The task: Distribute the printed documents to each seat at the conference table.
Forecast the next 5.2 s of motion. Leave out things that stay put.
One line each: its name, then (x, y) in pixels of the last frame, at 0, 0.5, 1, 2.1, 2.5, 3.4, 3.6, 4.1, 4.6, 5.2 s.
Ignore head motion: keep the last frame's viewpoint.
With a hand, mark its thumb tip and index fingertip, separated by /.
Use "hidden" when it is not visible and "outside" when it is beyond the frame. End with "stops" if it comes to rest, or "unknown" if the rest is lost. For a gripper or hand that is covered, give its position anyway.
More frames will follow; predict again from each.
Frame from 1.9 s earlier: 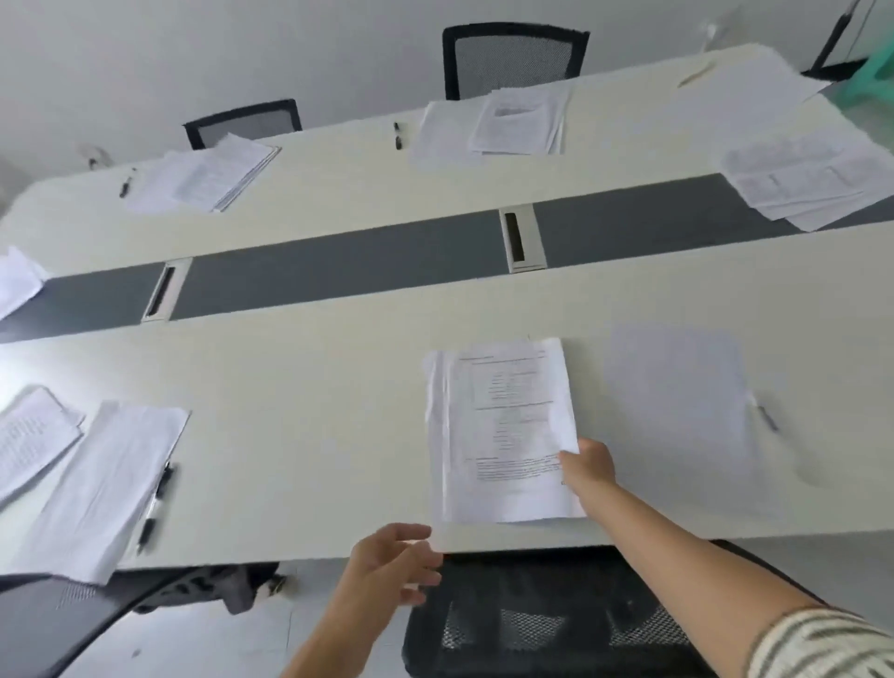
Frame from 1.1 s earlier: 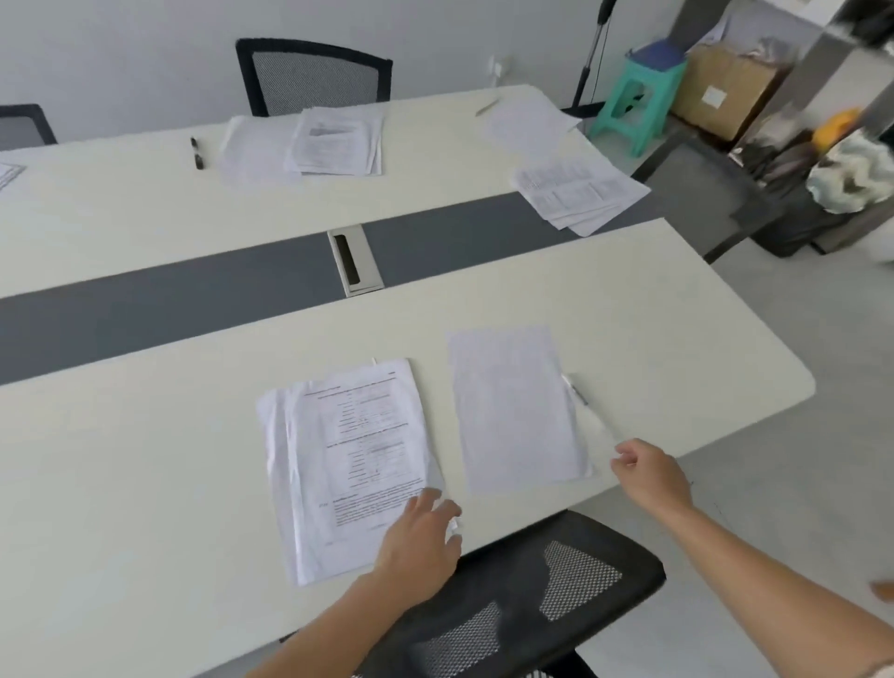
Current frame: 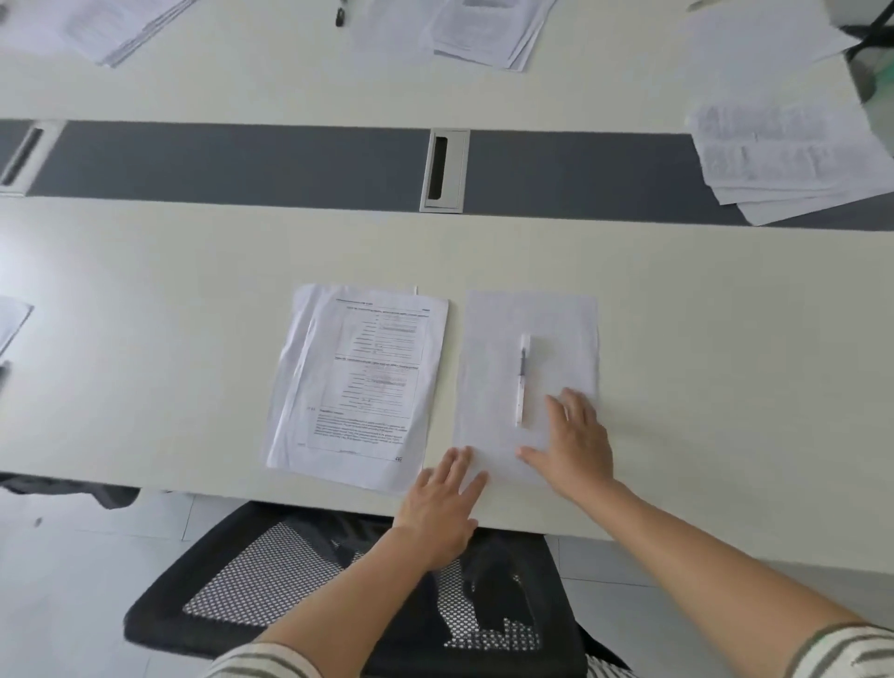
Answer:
stack of printed forms with tables: (360, 387) (360, 387) (370, 400) (381, 361) (376, 337) (392, 390) (390, 390) (390, 379) (374, 384) (377, 369)
blank white sheet: (529, 386) (529, 386) (529, 386) (529, 386) (529, 386) (529, 386) (529, 386) (525, 398) (518, 402) (516, 392)
left hand: (473, 512)/(485, 461) (404, 457)/(397, 423) (303, 458)/(311, 418) (288, 372)/(284, 347) (281, 343)/(276, 321) (315, 447)/(320, 406) (337, 480)/(355, 421) (333, 460)/(357, 406) (320, 468)/(341, 411) (308, 465)/(331, 410)
right hand: (520, 445)/(549, 400) (512, 432)/(537, 389) (381, 380)/(389, 382) (378, 368)/(380, 355) (366, 354)/(372, 332) (410, 387)/(435, 382) (458, 424)/(474, 383) (470, 457)/(497, 408) (458, 460)/(484, 409) (440, 462)/(468, 412)

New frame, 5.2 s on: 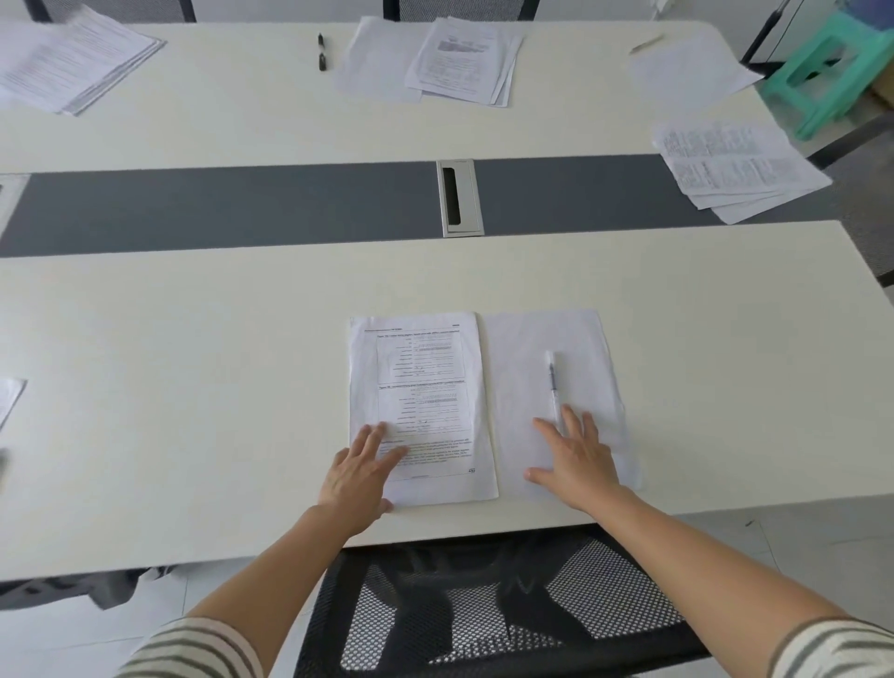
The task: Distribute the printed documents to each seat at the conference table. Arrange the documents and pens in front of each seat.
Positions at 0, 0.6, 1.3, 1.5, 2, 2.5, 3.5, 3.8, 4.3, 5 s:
left hand: (395, 497)/(406, 438) (291, 609)/(296, 591) outside unknown
right hand: (525, 469)/(538, 417) (521, 567)/(513, 561) outside outside outside outside outside outside outside outside

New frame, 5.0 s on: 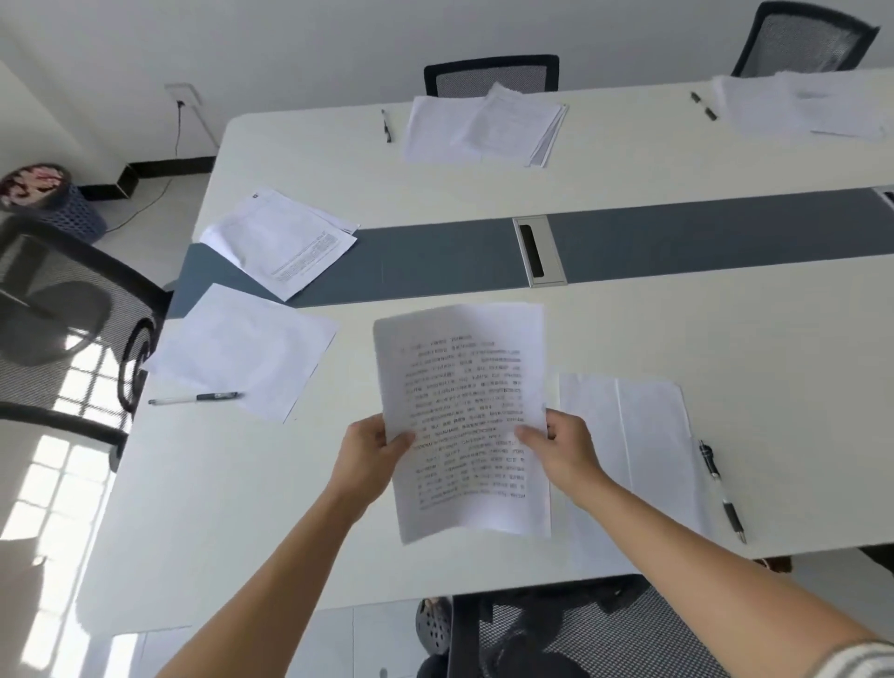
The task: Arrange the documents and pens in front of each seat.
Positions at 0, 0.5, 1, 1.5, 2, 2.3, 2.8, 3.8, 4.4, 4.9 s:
stack of pages with dense Chinese text: (465, 419) (467, 454) (475, 464) stops
blank sheet with lengthwise crease: (629, 464) (629, 464) (597, 450) stops
black retractable pen: (722, 491) (722, 491) (722, 491) (722, 491) (673, 447) (606, 450) stops
left hand: (409, 435)/(415, 427) (444, 528)/(440, 493) (470, 549)/(467, 492) (469, 546)/(465, 488) (469, 546)/(465, 489) (467, 548)/(464, 490) (475, 525)/(474, 510) outside outside outside
right hand: (512, 425)/(529, 444) (555, 447)/(564, 429) (598, 512)/(600, 449) (606, 512)/(609, 454) (675, 465)/(678, 456) (608, 466)/(616, 458) (630, 519)/(626, 513) outside outside outside

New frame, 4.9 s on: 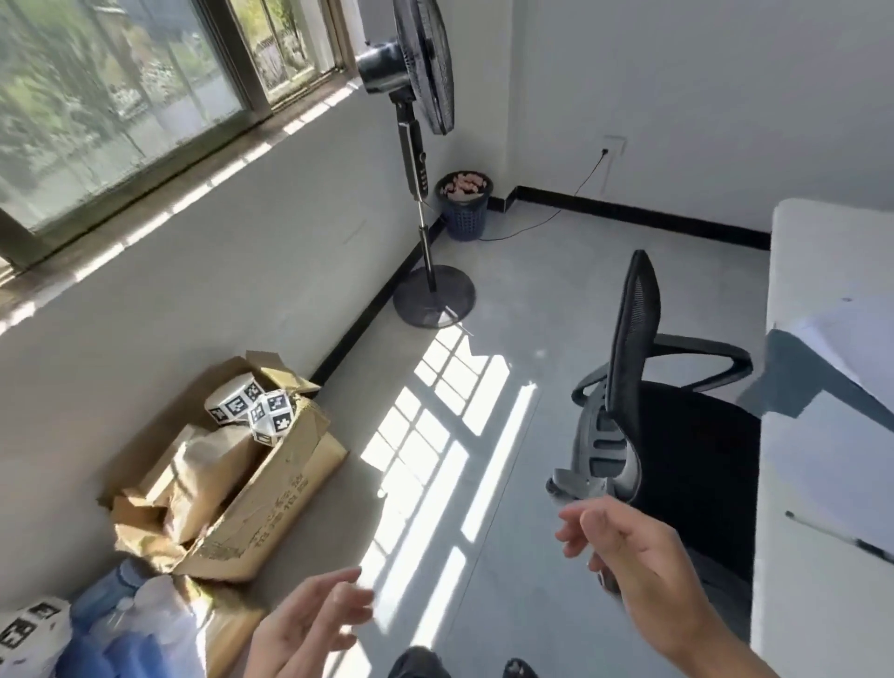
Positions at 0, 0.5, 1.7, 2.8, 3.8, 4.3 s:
printed pages with one short paragraph: (855, 350) (855, 350) (855, 350) (892, 360) outside outside
left hand: (348, 589)/(364, 585) (405, 247)/(408, 263) (670, 136)/(676, 141) (828, 310)/(860, 318) outside (892, 259)/(891, 268)
right hand: (589, 514)/(557, 517) (535, 251)/(529, 283) (706, 171)/(695, 181) (807, 329)/(811, 354) outside outside

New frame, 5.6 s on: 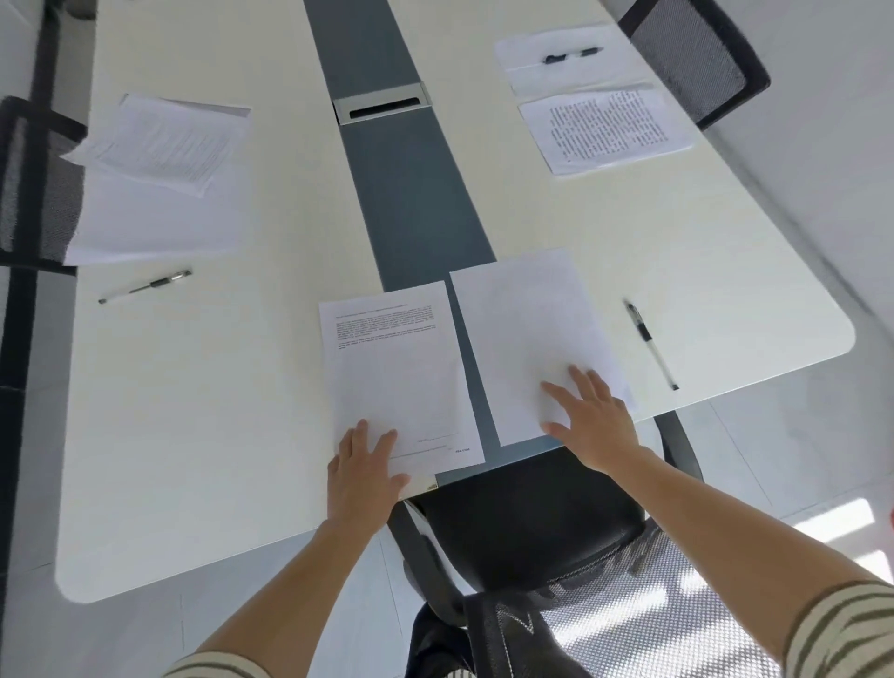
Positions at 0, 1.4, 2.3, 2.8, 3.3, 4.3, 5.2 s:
clear pen with black cap: (651, 344) (529, 352) (535, 358) stops
left hand: (408, 467)/(393, 427) (412, 464)/(393, 423) outside outside outside outside outside
right hand: (546, 418)/(546, 377) (544, 386)/(547, 381) (559, 640)/(545, 628) outside outside outside outside

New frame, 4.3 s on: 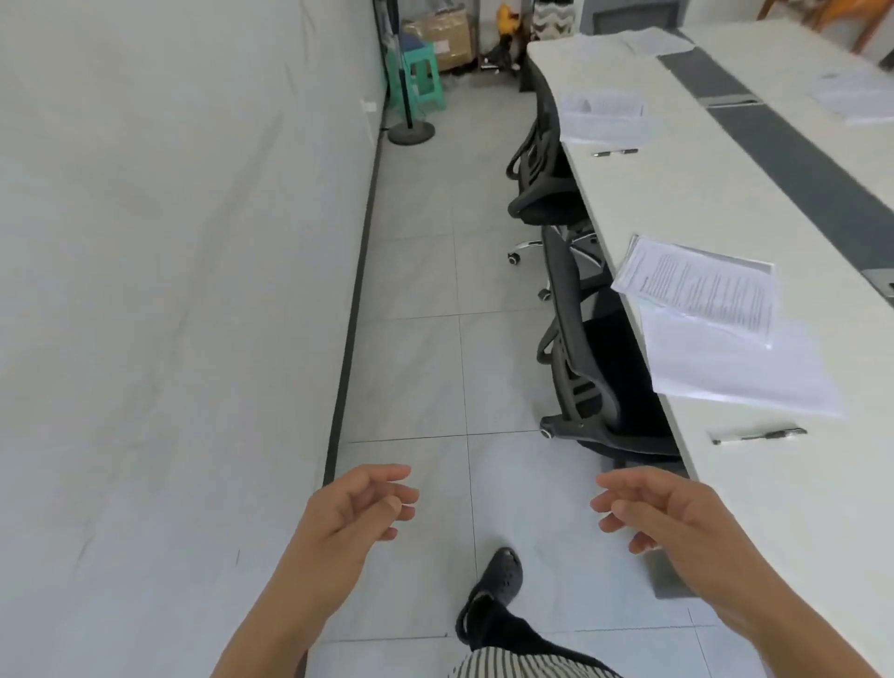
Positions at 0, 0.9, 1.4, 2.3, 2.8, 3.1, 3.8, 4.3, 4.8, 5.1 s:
stack of pages with fine printed text: (698, 287) (698, 287) (698, 287) (683, 280) (683, 258) (736, 191) (714, 217) (686, 249) stops
blank white sheet: (738, 361) (738, 361) (738, 361) (738, 361) (738, 361) (738, 361) (738, 361) (728, 356) (717, 345) (717, 341)
left hand: (387, 501)/(410, 477) (513, 178)/(526, 184) (633, 191)/(649, 192) (636, 254)/(660, 256) (622, 242)/(641, 250) (706, 169)/(723, 163) (700, 178)/(707, 178) (639, 243)/(665, 244) (636, 253)/(665, 245) (634, 254)/(662, 246)
right hand: (620, 507)/(597, 489) (633, 256)/(630, 241) (676, 292)/(679, 279) (660, 279)/(653, 288) (695, 257)/(697, 265) (742, 192)/(732, 209) (724, 230)/(718, 235) (695, 295)/(724, 315) (657, 311)/(702, 312) (662, 306)/(705, 311)

